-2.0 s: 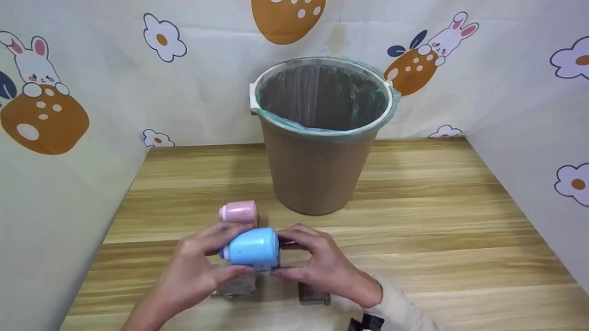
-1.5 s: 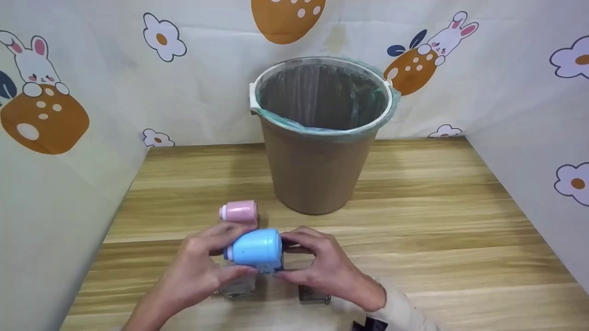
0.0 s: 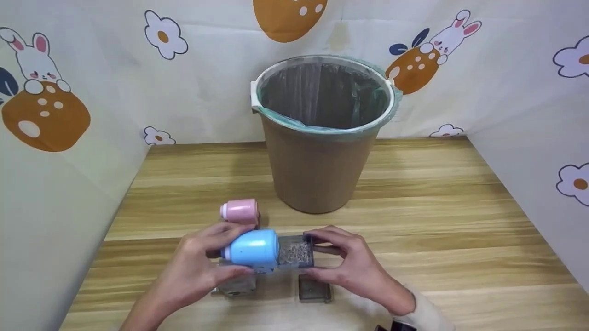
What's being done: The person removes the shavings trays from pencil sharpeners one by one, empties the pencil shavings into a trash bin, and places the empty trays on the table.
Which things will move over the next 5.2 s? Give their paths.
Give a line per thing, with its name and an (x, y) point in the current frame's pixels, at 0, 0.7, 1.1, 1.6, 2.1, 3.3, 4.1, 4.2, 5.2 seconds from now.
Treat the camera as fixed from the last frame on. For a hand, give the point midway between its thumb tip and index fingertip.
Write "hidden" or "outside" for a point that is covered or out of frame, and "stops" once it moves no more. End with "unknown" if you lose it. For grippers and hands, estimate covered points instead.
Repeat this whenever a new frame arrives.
blue pencil sharpener: (253, 250) (249, 243) (243, 238) (236, 236) (229, 234) (227, 239) stops
translucent blue shavings tray: (295, 251) (297, 250) (300, 250) (303, 250) (308, 253) (316, 253) (326, 235) (327, 233) (343, 185)
left hand: (251, 254) (248, 246) (240, 241) (235, 238) (227, 236) (225, 240) (227, 243) stops
right hand: (301, 256) (304, 255) (306, 255) (309, 254) (314, 257) (322, 258) (333, 240) (333, 238) (351, 192)

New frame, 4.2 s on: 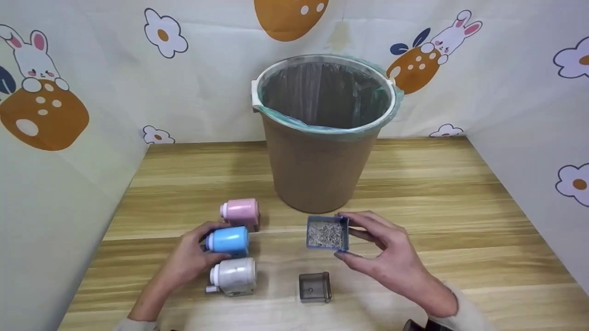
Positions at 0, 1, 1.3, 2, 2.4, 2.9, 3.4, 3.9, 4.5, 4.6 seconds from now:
translucent blue shavings tray: (328, 233) (344, 185) (343, 168) (343, 127) (342, 112) (344, 102) (348, 97) (342, 98) (344, 92) (344, 91)
right hand: (334, 238) (353, 192) (351, 174) (350, 131) (350, 118) (353, 106) (352, 98) (346, 99) (347, 95) (348, 95)

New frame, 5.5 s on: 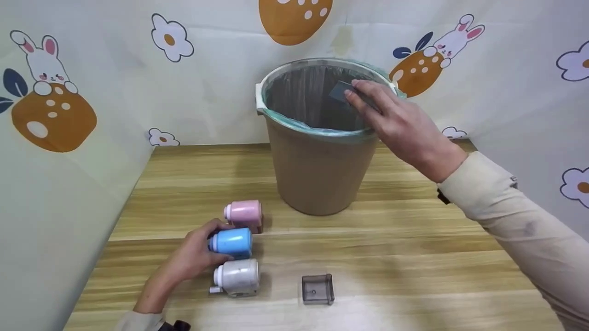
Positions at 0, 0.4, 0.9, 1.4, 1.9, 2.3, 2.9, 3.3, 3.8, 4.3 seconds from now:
translucent blue shavings tray: (345, 96) (349, 97) (354, 101) (358, 106) (357, 122) (350, 147) (341, 178) (335, 191) (326, 208) (321, 231)
left hand: (230, 247) (232, 245) (227, 235) (220, 219) (226, 214) (229, 210) (232, 211) (234, 212) (239, 211) (242, 212)
right hand: (355, 102) (357, 100) (362, 103) (368, 108) (367, 126) (359, 151) (348, 182) (341, 196) (333, 213) (327, 235)

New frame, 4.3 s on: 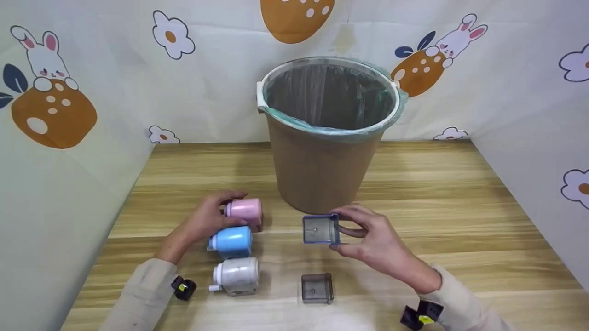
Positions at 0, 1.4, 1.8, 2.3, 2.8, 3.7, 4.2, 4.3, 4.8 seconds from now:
translucent blue shavings tray: (321, 230) (319, 251) (317, 255) (317, 258) stops
pink pencil sharpener: (244, 212) (243, 212) (243, 213) (243, 213) (244, 212) (244, 213) (241, 205) (240, 204) (237, 197)
left hand: (242, 211) (243, 213) (243, 213) (243, 213) (243, 213) (245, 213) (240, 204) (239, 203) (234, 196)
right hand: (327, 234) (324, 256) (323, 259) (323, 263) (321, 264) (325, 249) (318, 235) (314, 232) (302, 220)

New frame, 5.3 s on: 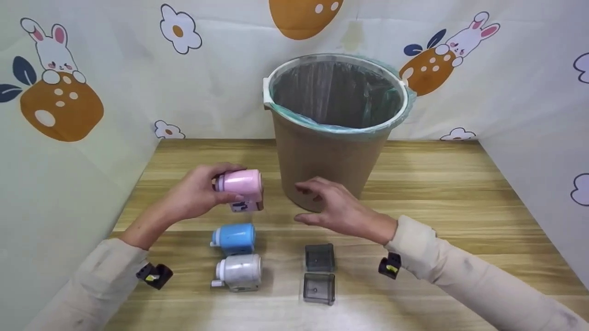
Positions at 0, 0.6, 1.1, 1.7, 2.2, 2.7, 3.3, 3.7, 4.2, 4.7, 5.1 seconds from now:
translucent pink shavings tray: hidden hidden hidden hidden hidden hidden (274, 191) (277, 192) (280, 190) (287, 188) (292, 187)
left hand: (239, 187) (241, 182) (239, 174) (239, 178) (238, 179) (246, 182) (243, 184) (241, 185) (237, 183) (240, 184) (239, 189)
right hand: (292, 206) (274, 194) (259, 188) (256, 193) (254, 194) (261, 195) (270, 196) (283, 195) (288, 194) (294, 193) (298, 192)

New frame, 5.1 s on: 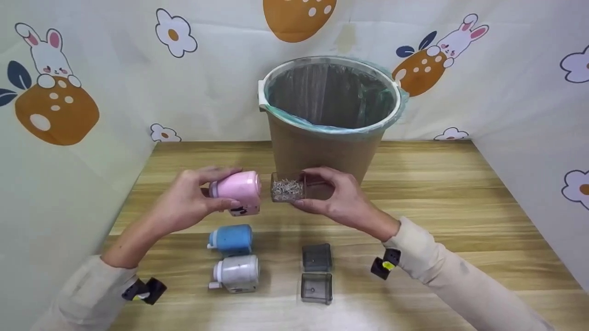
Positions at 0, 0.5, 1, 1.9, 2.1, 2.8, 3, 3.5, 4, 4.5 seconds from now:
pink pencil sharpener: (237, 191) (235, 197) (233, 201) (232, 207) stops
translucent pink shavings tray: (288, 188) (290, 186) (289, 179) (313, 133) (322, 122) (353, 78) (354, 76) (355, 80) (359, 86) (358, 89)
left hand: (236, 190) (233, 196) (230, 201) (230, 207) stops
right hand: (295, 192) (296, 192) (298, 185) (323, 140) (331, 127) (361, 88) (364, 84) (359, 85) (361, 88) (358, 91)

